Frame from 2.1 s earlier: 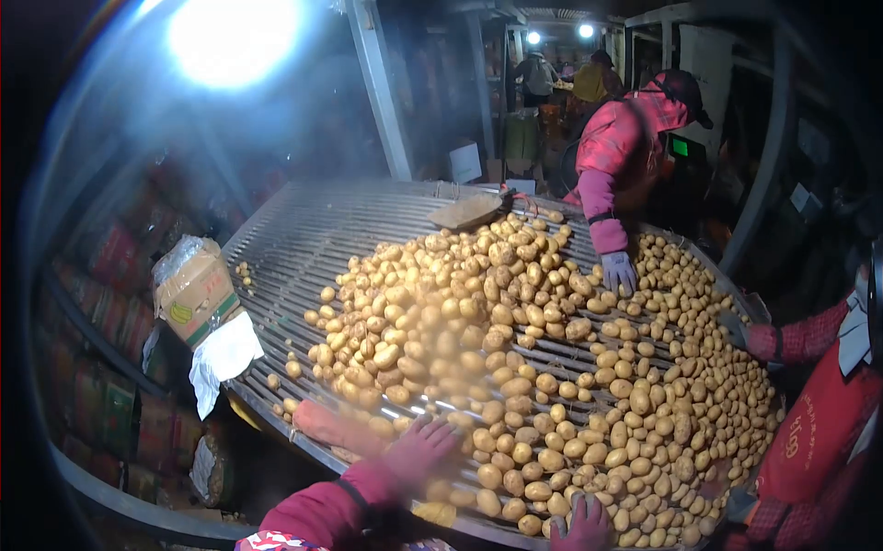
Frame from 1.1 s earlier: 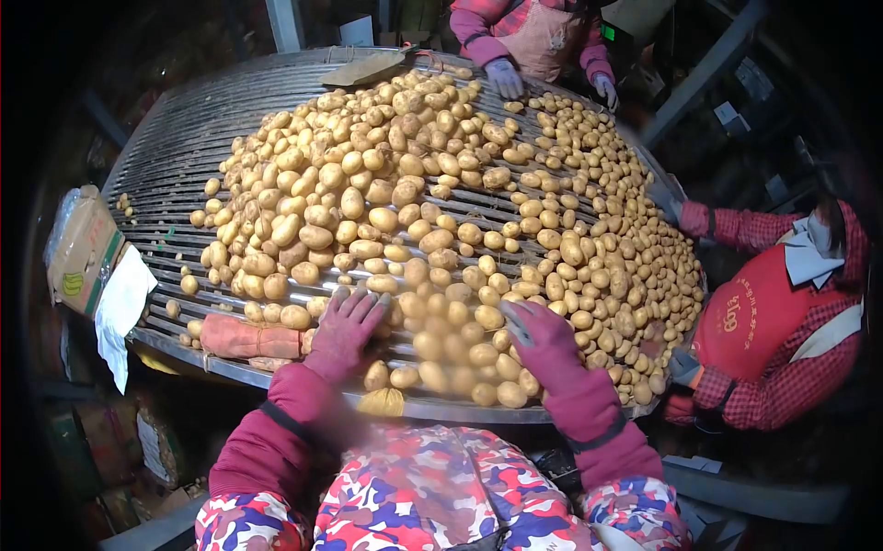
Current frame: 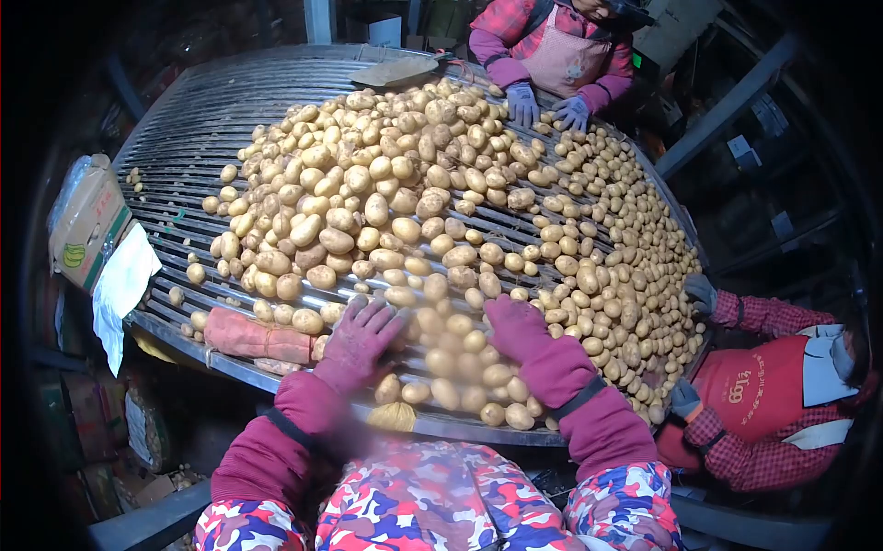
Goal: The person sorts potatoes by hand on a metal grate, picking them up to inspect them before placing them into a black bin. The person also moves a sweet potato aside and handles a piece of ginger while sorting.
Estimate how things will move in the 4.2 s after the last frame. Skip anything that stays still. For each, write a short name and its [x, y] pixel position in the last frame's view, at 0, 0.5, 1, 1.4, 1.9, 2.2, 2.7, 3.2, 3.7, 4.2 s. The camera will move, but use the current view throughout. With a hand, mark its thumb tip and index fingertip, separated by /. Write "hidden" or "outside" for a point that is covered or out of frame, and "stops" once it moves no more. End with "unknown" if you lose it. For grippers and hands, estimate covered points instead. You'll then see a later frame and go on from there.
handful of yellow potatoes: hidden hidden hidden hidden hidden [588, 315] [562, 271] [546, 296] [569, 333] [638, 391]
left hand: [393, 363]/[403, 315] [430, 310]/[440, 295] [451, 310]/[461, 305] [435, 312]/[449, 311] [432, 321]/[445, 322] [431, 321]/[443, 324] [433, 317]/[445, 326] [438, 318]/[450, 329] [438, 318]/[448, 325] [434, 319]/[445, 323]
right hand: [489, 330]/[492, 313] [453, 302]/[450, 262] [543, 362]/[556, 328] [584, 361]/[593, 333] [621, 314]/[635, 292] [576, 329]/[590, 306] [553, 280]/[571, 267] [556, 284]/[550, 274] [601, 329]/[576, 314] [649, 383]/[647, 371]

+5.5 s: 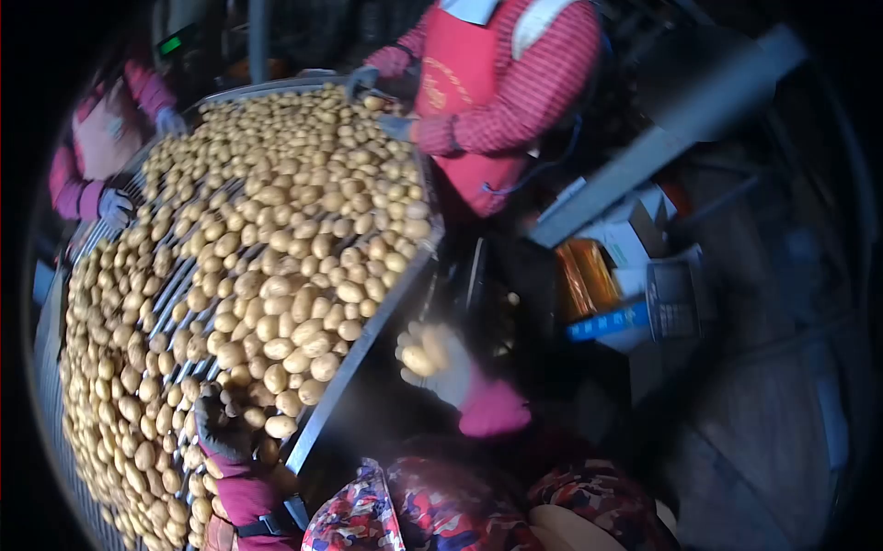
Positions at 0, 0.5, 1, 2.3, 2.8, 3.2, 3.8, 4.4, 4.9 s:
left hand: [198, 401]/[210, 386] [219, 387]/[229, 373] [379, 425]/[358, 368] [323, 445]/[294, 410] [306, 439]/[299, 409] [257, 446]/[219, 402] [227, 336]/[217, 293] [223, 429]/[205, 395] [231, 422]/[216, 397]
right hand: [443, 329]/[414, 329] [574, 307]/[571, 309] [478, 376]/[467, 373] [366, 285]/[359, 254] [372, 275]/[363, 249] [373, 273]/[364, 248] [366, 275]/[359, 249] [291, 282]/[274, 244] [234, 271]/[214, 236]

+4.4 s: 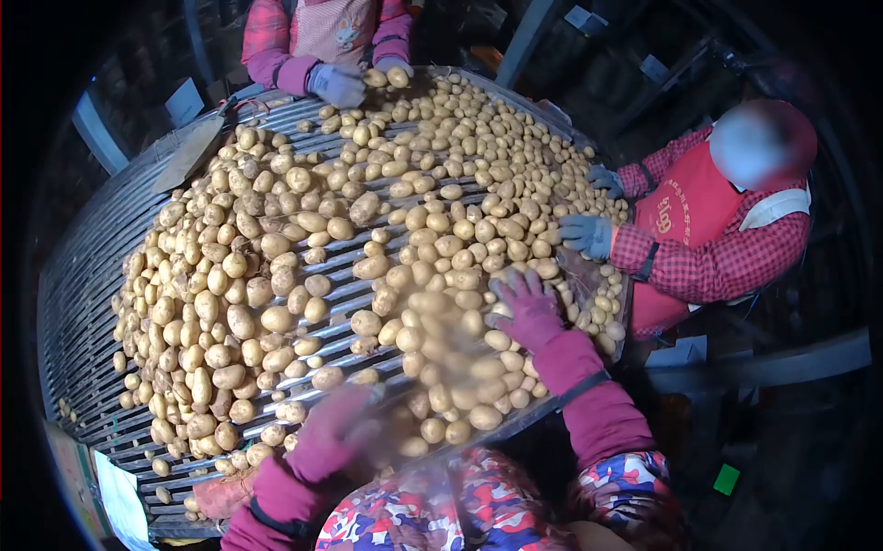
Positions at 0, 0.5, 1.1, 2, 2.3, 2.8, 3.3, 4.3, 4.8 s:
round blemished potato: hidden hidden hidden [346, 229] [289, 378] [316, 401] [329, 414] [321, 429] [317, 436]
left hand: [375, 432]/[375, 393] [377, 423]/[376, 394] [366, 407]/[365, 380] [331, 385]/[319, 347] [273, 387]/[298, 357] [310, 417]/[334, 386] [330, 434]/[349, 399] [269, 367]/[246, 347] [316, 443]/[329, 407]
right hand: [491, 325]/[493, 280] [440, 276]/[439, 228] [321, 281]/[312, 240] [338, 255]/[341, 222] [273, 338]/[249, 303] [250, 331]/[223, 303] [302, 356]/[269, 315] [450, 380]/[445, 342] [446, 375]/[436, 336]

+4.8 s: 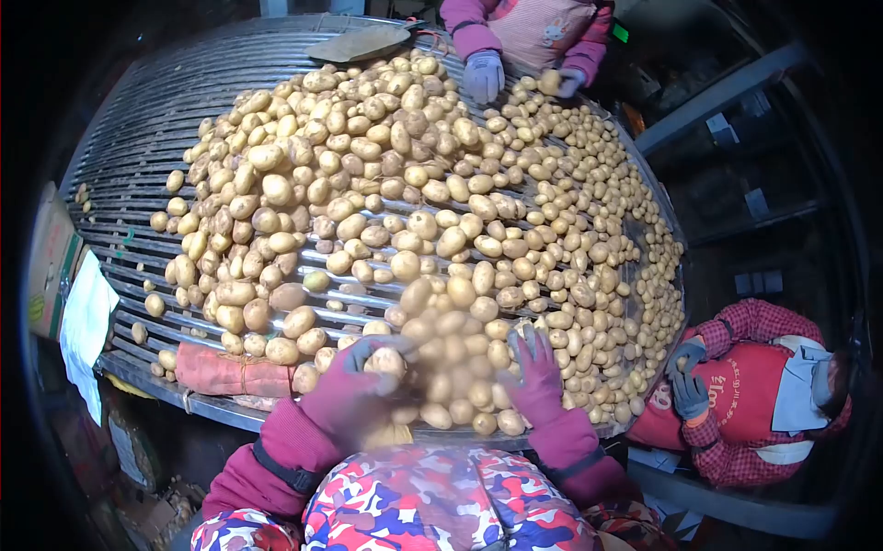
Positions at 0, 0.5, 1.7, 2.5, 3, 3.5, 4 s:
round blemished potato: [385, 365] [362, 374] [348, 370] [353, 387] [355, 392] [328, 365] [329, 358]
large oval potato: hidden hidden [487, 218] [388, 342] [384, 353] [334, 310] [332, 302]
handful of yellow potatoes: hidden hidden hidden hidden hidden [454, 237] [440, 196]
smooth yellow potato: hidden hidden [372, 337] hidden hidden [346, 335] [344, 328]
left hand: [389, 372]/[407, 343] [357, 335]/[388, 346] [350, 323]/[387, 309] [365, 353]/[404, 342] [372, 351]/[408, 359] [299, 319]/[349, 307] [295, 309]/[342, 297]
right hand: [501, 370]/[515, 333] [449, 303]/[462, 260] [475, 225]/[489, 207] [384, 372]/[381, 308] [388, 370]/[377, 318] [440, 248]/[445, 215] [429, 234]/[418, 203]

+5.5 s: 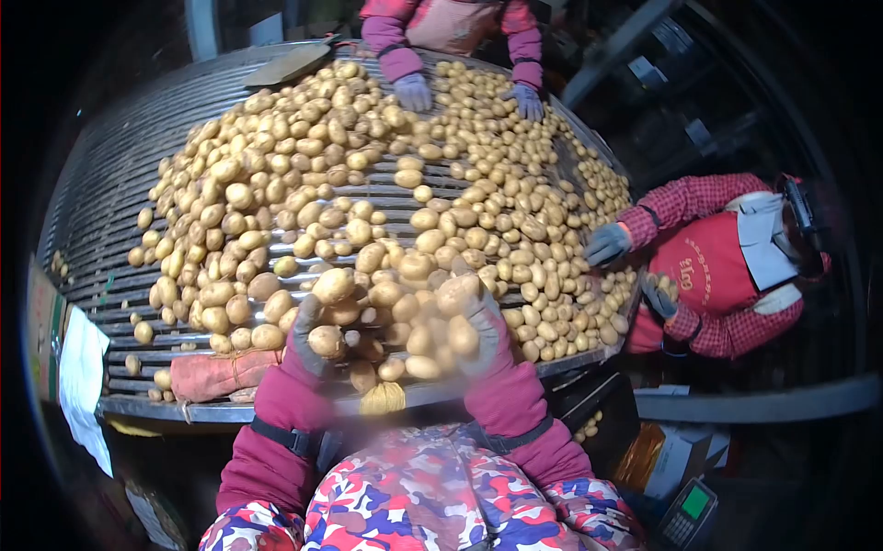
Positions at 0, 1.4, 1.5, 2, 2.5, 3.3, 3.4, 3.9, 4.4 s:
round blemished potato: [327, 342] [551, 391] [572, 404] [581, 414] [549, 418] hidden hidden hidden hidden
large oval potato: [334, 287] [569, 349] [591, 371] [601, 401] [576, 398] [589, 420] [590, 423] [597, 436] [619, 429]
smooth yellow potato: [342, 311] [574, 388] [584, 391] [617, 386] [609, 416] [603, 444] [602, 447] [599, 461] [610, 448]
left hand: [317, 296]/[347, 278] [572, 364]/[572, 345] [588, 367]/[590, 374] [601, 367]/[612, 390] [576, 387]/[575, 385] [577, 447]/[583, 434] [565, 449]/[574, 431] [591, 423]/[592, 421] [596, 423]/[591, 412]
right hand: [467, 293]/[451, 269] [661, 431]/[655, 425] [644, 414]/[654, 401] [630, 390]/[619, 368] [598, 417]/[608, 391] [558, 450]/[567, 429] [568, 451]/[571, 430] [619, 440]/[602, 422] [629, 434]/[624, 419]

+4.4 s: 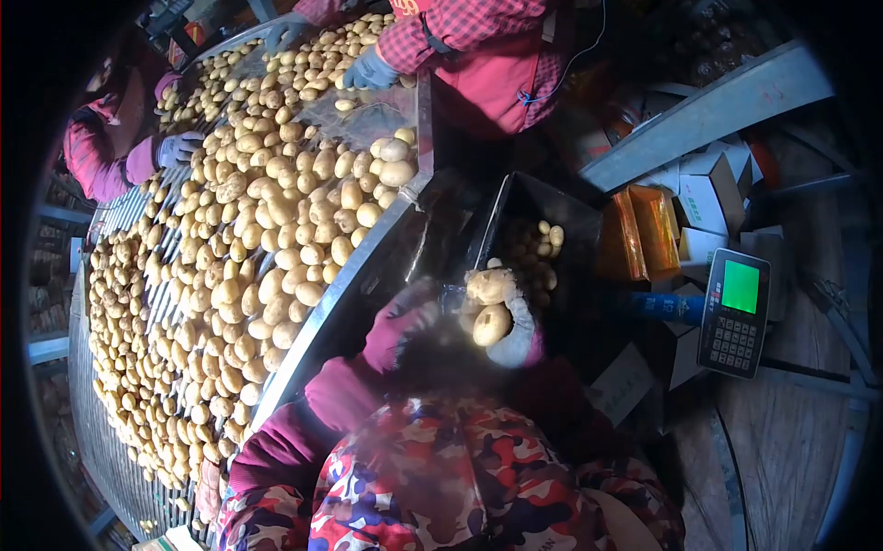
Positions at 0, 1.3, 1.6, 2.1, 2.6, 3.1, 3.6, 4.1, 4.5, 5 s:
pale oval potato: hidden [459, 327] [441, 285] [380, 195] [411, 195] [448, 197] hidden hidden hidden hidden
left hand: [434, 312]/[440, 288] [454, 327]/[460, 305] [398, 308]/[404, 295] [299, 330]/[290, 299] [308, 330]/[293, 300] [306, 332]/[294, 304] [294, 366]/[285, 326] [220, 361]/[194, 326] stops
right hand: [510, 284]/[492, 264] [520, 299]/[521, 262] [432, 308]/[439, 253] [378, 218]/[380, 166] [407, 240]/[427, 190] [438, 212]/[438, 175] [307, 256]/[294, 234] stops

